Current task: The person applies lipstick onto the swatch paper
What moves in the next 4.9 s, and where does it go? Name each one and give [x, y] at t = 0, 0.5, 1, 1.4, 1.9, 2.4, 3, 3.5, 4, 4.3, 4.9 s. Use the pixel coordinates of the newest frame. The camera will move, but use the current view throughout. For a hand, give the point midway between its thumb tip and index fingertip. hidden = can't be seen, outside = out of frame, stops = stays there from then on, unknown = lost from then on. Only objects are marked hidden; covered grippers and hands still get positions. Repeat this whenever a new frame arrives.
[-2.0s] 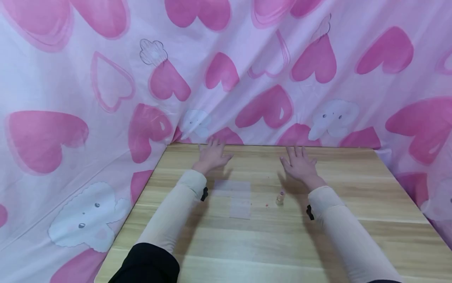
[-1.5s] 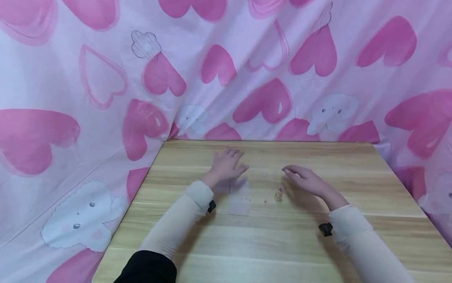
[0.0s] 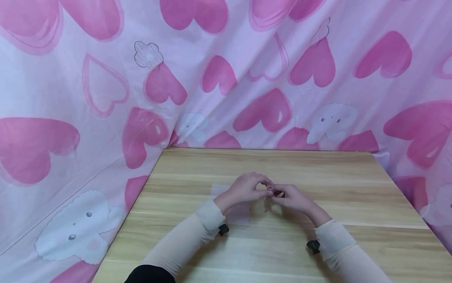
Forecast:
clear lipstick cap: [270, 188] [269, 187] [269, 187] [268, 187] [269, 187] [268, 185] [268, 180] [266, 172] [263, 174] stops
left hand: [274, 191] [273, 192] [273, 191] [272, 192] [273, 191] [273, 191] [273, 185] [270, 177] [266, 177] stops

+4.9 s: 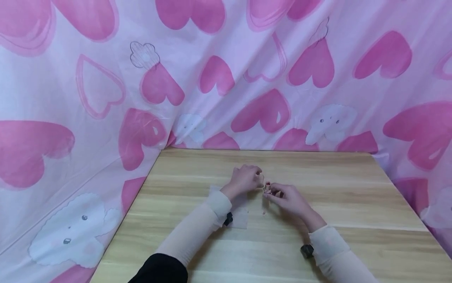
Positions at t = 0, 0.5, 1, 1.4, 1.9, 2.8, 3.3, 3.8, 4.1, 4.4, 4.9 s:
red lipstick in rose-gold tube: [268, 189] [267, 179] [262, 174] [259, 174] stops
left hand: [264, 178] [262, 171] [266, 174] [263, 173] stops
right hand: [267, 198] [264, 186] [261, 182] [258, 182] [256, 181] [260, 179] stops

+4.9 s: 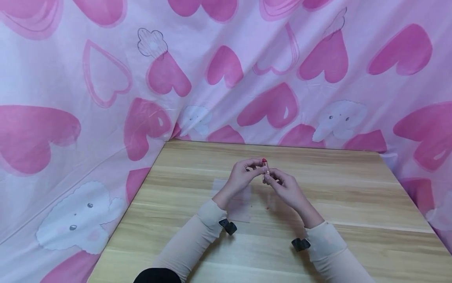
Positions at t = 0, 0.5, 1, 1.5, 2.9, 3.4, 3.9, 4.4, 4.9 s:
red lipstick in rose-gold tube: [266, 168] [266, 168] [266, 169] [250, 181] [232, 183] stops
left hand: [269, 167] [267, 169] [235, 172] [218, 188] stops
right hand: [265, 175] [265, 175] [266, 177] [251, 189] [233, 187] [231, 186] stops

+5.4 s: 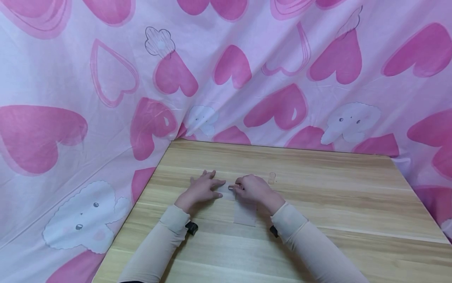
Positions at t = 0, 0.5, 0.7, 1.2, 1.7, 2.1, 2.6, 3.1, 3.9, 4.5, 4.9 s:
red lipstick in rose-gold tube: [235, 187] [235, 188] [235, 188] [235, 190] [233, 193] [233, 194] [232, 195] [232, 194] [244, 190] [254, 188] [257, 187]
right hand: [234, 190] [234, 191] [235, 191] [234, 194] [233, 197] [233, 198] [233, 199] [234, 199] [242, 194] [253, 192] [258, 191]

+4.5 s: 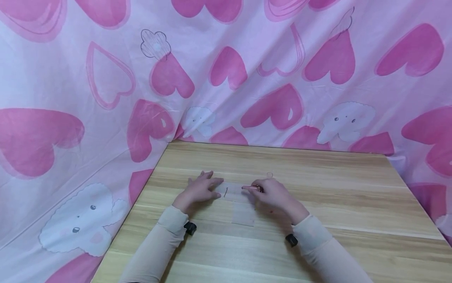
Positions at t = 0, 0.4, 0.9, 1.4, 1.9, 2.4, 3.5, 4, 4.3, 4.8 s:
left hand: [223, 188] [230, 189] [239, 192] [240, 195] unknown

